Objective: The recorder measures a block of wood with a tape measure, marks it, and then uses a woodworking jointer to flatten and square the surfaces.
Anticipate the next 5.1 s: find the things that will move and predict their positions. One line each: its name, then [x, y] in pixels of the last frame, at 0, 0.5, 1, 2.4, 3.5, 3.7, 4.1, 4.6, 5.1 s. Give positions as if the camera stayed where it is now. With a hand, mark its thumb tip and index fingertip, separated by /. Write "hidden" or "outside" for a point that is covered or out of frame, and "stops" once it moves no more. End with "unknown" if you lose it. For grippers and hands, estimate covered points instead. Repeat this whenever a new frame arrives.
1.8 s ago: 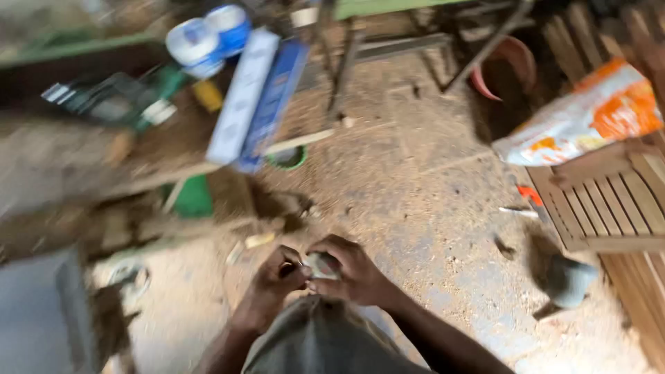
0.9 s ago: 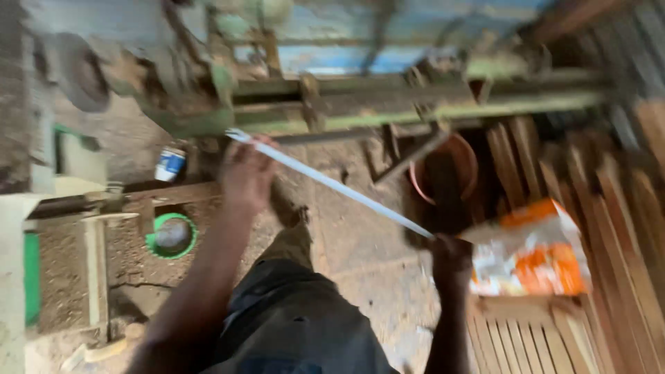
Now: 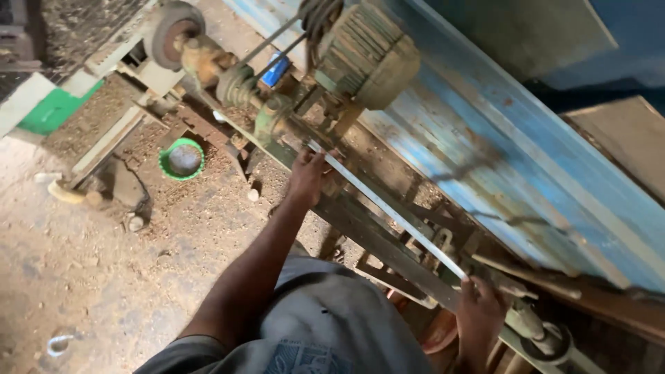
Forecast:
blue and white tape measure: [390, 211] [391, 209] [374, 183] [378, 173] [355, 195] [354, 185] [347, 185] [362, 217] [364, 233]
black lathe tailstock handwheel: [551, 343] [551, 343] [551, 343] [551, 343] [538, 252] [544, 245] [526, 239] [556, 236] [588, 246]
left hand: [320, 152]/[322, 147] [323, 149]/[311, 134] [305, 127]/[304, 118] [289, 113]/[299, 114] [352, 158]/[360, 167] [350, 153]/[359, 163] [349, 156]/[355, 164] [369, 227]/[368, 210] [366, 212]/[375, 214]
right hand: [464, 278]/[471, 279] [465, 275]/[469, 276] [458, 250]/[462, 247] [457, 231]/[464, 229] [546, 235]/[577, 259] [502, 256]/[502, 258] [531, 276]/[520, 272] [562, 231]/[543, 231] [573, 264]/[571, 256]

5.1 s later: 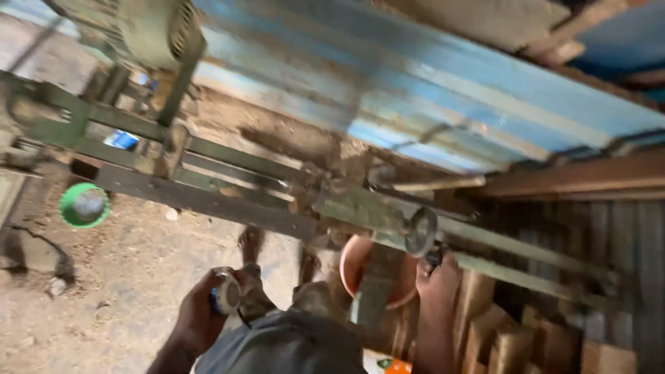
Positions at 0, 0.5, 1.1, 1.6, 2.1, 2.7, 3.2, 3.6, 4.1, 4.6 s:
blue and white tape measure: [226, 294] [243, 277] [242, 243] [260, 231] [259, 231] [249, 231] [224, 218] [228, 220] [232, 238] outside
black lathe tailstock handwheel: [421, 232] [440, 281] [440, 281] [440, 281] [440, 281] [440, 281] [440, 281] [440, 281] [440, 281] hidden
left hand: [221, 270]/[235, 267] [246, 272]/[259, 265] [143, 224]/[158, 216] [163, 210]/[169, 199] [155, 208]/[163, 196] [156, 208]/[173, 199] [108, 188]/[113, 186] [114, 201]/[119, 198] [127, 235]/[141, 226] outside/[79, 356]
right hand: [449, 233]/[442, 228] [448, 232]/[462, 236] [333, 266]/[339, 262] [343, 258]/[355, 255] [347, 255]/[361, 258] [339, 261]/[351, 249] [334, 240]/[349, 240] [330, 236]/[346, 235] [320, 249]/[339, 229] outside/[100, 367]

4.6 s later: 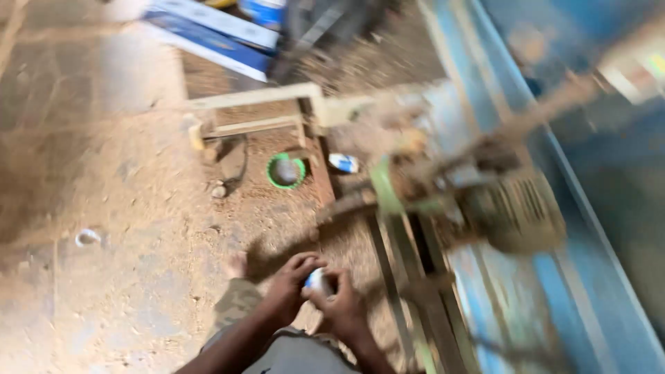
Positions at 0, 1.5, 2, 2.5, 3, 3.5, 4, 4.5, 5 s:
blue and white tape measure: [318, 282] [56, 30] outside outside outside outside outside outside outside
left hand: [315, 262]/[321, 257] [59, 33]/[74, 47] unknown
right hand: [306, 294]/[325, 278] outside outside outside outside outside outside outside outside

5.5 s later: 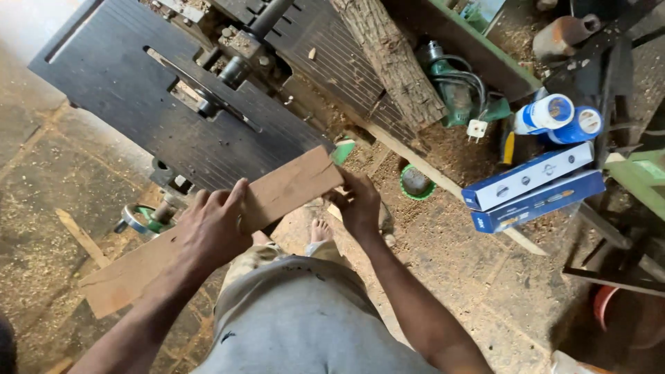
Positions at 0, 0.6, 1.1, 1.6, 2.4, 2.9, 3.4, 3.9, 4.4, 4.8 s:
blue and white tape measure: [222, 253] [294, 215] [237, 162] [261, 139] [306, 217] [532, 52] outside stops
long rectangular wood block: [213, 231] [233, 168] [233, 168] [233, 168] [233, 168] [233, 168] [226, 161] [182, 147] [166, 132] [162, 129]
left hand: [245, 229]/[246, 183] [299, 234]/[283, 175] [146, 227]/[140, 227] [148, 199]/[148, 195] [323, 239]/[303, 190] [268, 284]/[281, 283] [177, 218]/[185, 203] [146, 212]/[155, 197] [131, 195]/[141, 183] [128, 191]/[137, 177]
right hand: [325, 194]/[337, 169] [301, 221]/[295, 199] [379, 91]/[379, 83] [399, 75]/[406, 65] [342, 214]/[314, 186] [496, 71]/[520, 52] [275, 142]/[243, 112] [237, 133]/[203, 103] [228, 124]/[191, 90] [222, 118]/[186, 86]

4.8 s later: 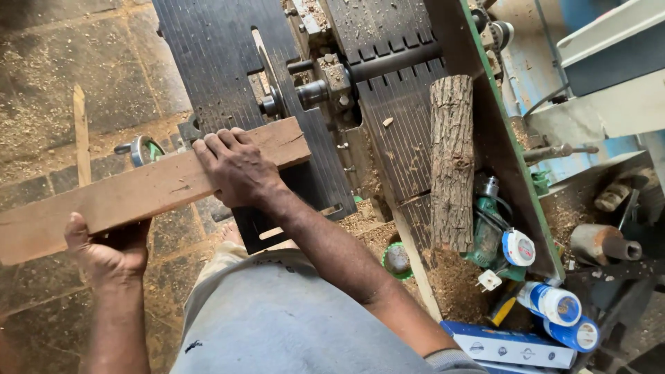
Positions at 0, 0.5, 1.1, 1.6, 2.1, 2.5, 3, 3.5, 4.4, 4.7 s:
long rectangular wood block: [151, 191] [151, 176] [155, 164] [147, 152] [163, 221] [184, 261] [182, 236] [177, 230] [171, 223] [171, 220]
left hand: [73, 217]/[93, 188] [71, 201]/[90, 179] [69, 193]/[91, 166] [72, 178]/[83, 161] [99, 244]/[120, 209] [84, 333]/[91, 281] [67, 272]/[84, 245] [41, 279]/[66, 256] [41, 262]/[76, 241] [39, 259]/[81, 239]
right hand: [220, 181]/[200, 137] [216, 170]/[197, 127] [215, 162]/[195, 116] [211, 144]/[189, 99] [231, 202]/[215, 166] [249, 260]/[249, 225] [240, 225]/[202, 195] [223, 219]/[217, 204] [233, 202]/[218, 178] [230, 200]/[218, 175]

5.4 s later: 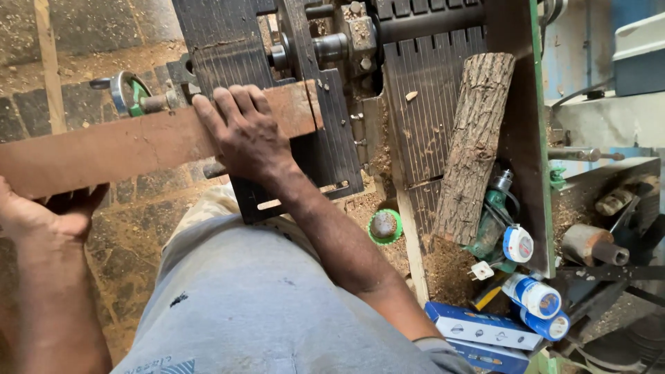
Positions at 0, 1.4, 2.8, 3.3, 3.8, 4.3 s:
blue and white tape measure: [519, 244] [519, 244] [519, 244] [519, 244] [519, 217] [457, 274]
long rectangular wood block: [154, 141] [141, 166] [180, 185] [173, 189] [197, 216] [272, 226]
small thin wood offcut: hidden [362, 122] [376, 185] hidden hidden hidden
right hand: [216, 139]/[200, 94] [206, 155]/[193, 126] [401, 172]/[391, 168] [372, 212]/[376, 204] [494, 204]/[502, 185] [434, 244]/[461, 225]

